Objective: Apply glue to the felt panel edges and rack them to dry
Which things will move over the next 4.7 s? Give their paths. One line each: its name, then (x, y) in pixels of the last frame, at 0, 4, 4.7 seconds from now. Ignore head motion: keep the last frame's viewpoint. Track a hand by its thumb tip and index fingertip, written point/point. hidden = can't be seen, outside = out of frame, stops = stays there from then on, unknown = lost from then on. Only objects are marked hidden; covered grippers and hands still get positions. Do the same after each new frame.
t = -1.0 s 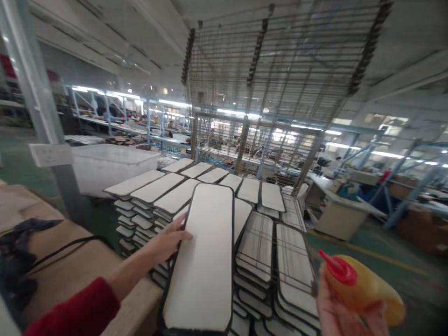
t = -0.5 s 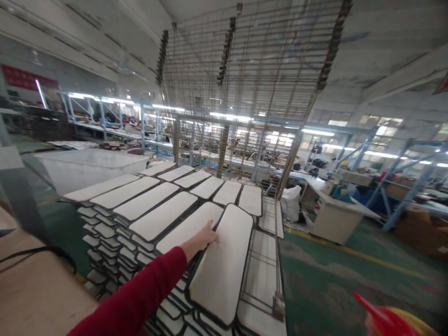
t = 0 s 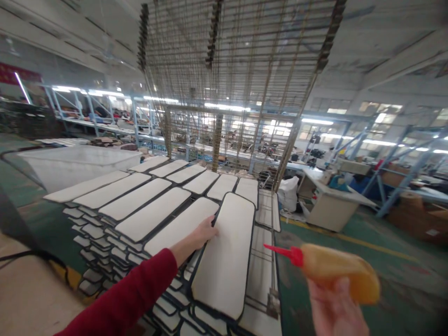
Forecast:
glue squeeze bottle with red nozzle: (336, 271) hidden (275, 255)
left hand: (219, 236)/(222, 219) (156, 265)/(150, 266) (200, 287)/(198, 284)

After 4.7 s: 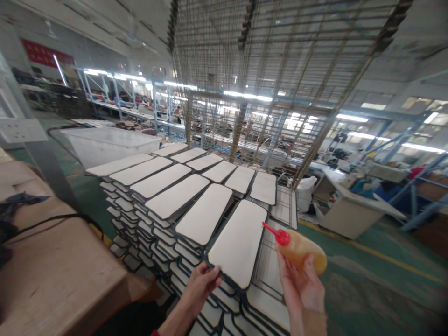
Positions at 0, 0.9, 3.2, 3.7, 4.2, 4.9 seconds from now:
glue squeeze bottle with red nozzle: (300, 250) (273, 219) hidden hidden (126, 201) (69, 178)
left hand: (222, 266)/(219, 264) (218, 260)/(215, 264) outside outside outside outside
right hand: (308, 251)/(301, 242) (276, 215)/(275, 215) unknown

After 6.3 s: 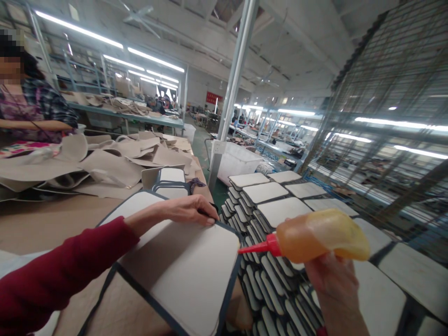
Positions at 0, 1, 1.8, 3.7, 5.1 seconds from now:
glue squeeze bottle with red nozzle: (317, 237) (308, 247) (314, 259) (280, 239) (278, 256)
white felt panel with dark edging: (175, 259) (165, 255) (163, 248) (186, 255) (187, 225)
left hand: (216, 226)/(212, 235) (207, 217)/(210, 224) (199, 206)/(201, 210) (200, 196)/(195, 197) (181, 189)/(185, 186)
right hand: (326, 246)/(327, 221) (307, 253)/(303, 241) (304, 268)/(313, 258) (284, 244)/(288, 233) (280, 265)/(289, 247)

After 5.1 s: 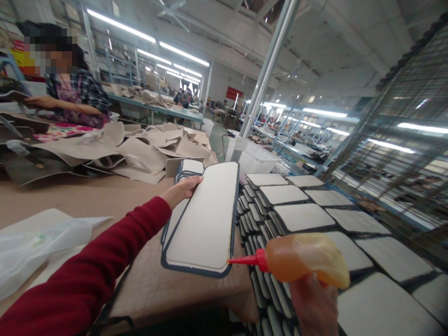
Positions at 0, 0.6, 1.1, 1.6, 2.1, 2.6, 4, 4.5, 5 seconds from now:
glue squeeze bottle with red nozzle: (303, 259) (307, 268) (288, 252) (256, 238) (273, 240) (282, 258) (341, 251) (343, 261) (356, 262)
white felt panel with dark edging: (207, 215) (212, 206) (223, 207) (237, 208) (254, 210) (230, 212) (205, 227) (204, 226) (203, 213)
left hand: (204, 180)/(209, 178) (195, 177)/(198, 179) unknown
right hand: (306, 267)/(315, 252) (303, 271)/(320, 267) (297, 256)/(304, 247) (264, 244)/(258, 237) (283, 245)/(277, 238) (297, 263)/(290, 254) (347, 259)/(351, 248) (336, 266)/(335, 248) unknown

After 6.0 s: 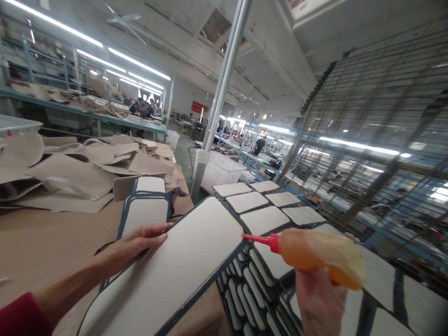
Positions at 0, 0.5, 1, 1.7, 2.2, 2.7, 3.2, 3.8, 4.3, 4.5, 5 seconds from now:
glue squeeze bottle with red nozzle: (317, 254) hidden hidden (281, 263) (271, 272) (302, 266) (339, 259) (330, 246) (291, 239) (258, 254) (248, 253)
white felt panel with dark edging: (175, 271) (175, 268) (177, 268) (195, 245) (201, 227) (196, 216) (184, 248) (177, 257) (191, 259) (196, 254) (193, 257)
left hand: (172, 237)/(183, 228) (173, 238)/(183, 229) (176, 234)/(185, 224) (191, 214)/(196, 207) (192, 203)/(194, 195) (190, 195)/(189, 189) (186, 217)/(189, 211) (180, 223)/(188, 216) (196, 226)/(201, 221) (199, 223)/(200, 222) (201, 226)/(200, 224)

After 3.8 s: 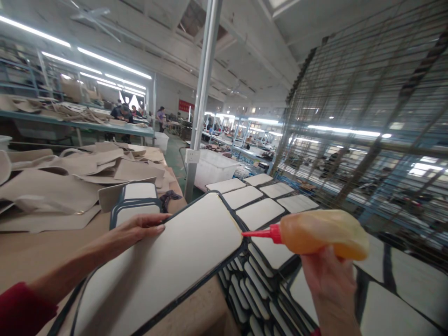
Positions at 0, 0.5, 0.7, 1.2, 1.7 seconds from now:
glue squeeze bottle with red nozzle: (321, 233) (283, 232) (253, 250) (243, 250) (226, 267)
white felt panel with dark edging: (168, 266) (183, 265) (189, 259) (187, 263) (192, 255)
left hand: (168, 230)/(177, 221) (186, 231)/(192, 224) (189, 227)/(192, 225) (192, 229)/(193, 227) (194, 227)/(195, 226)
right hand: (319, 241)/(334, 227) (283, 232)/(292, 219) (252, 260)/(262, 247) (244, 257)/(258, 242) (236, 266)/(250, 248)

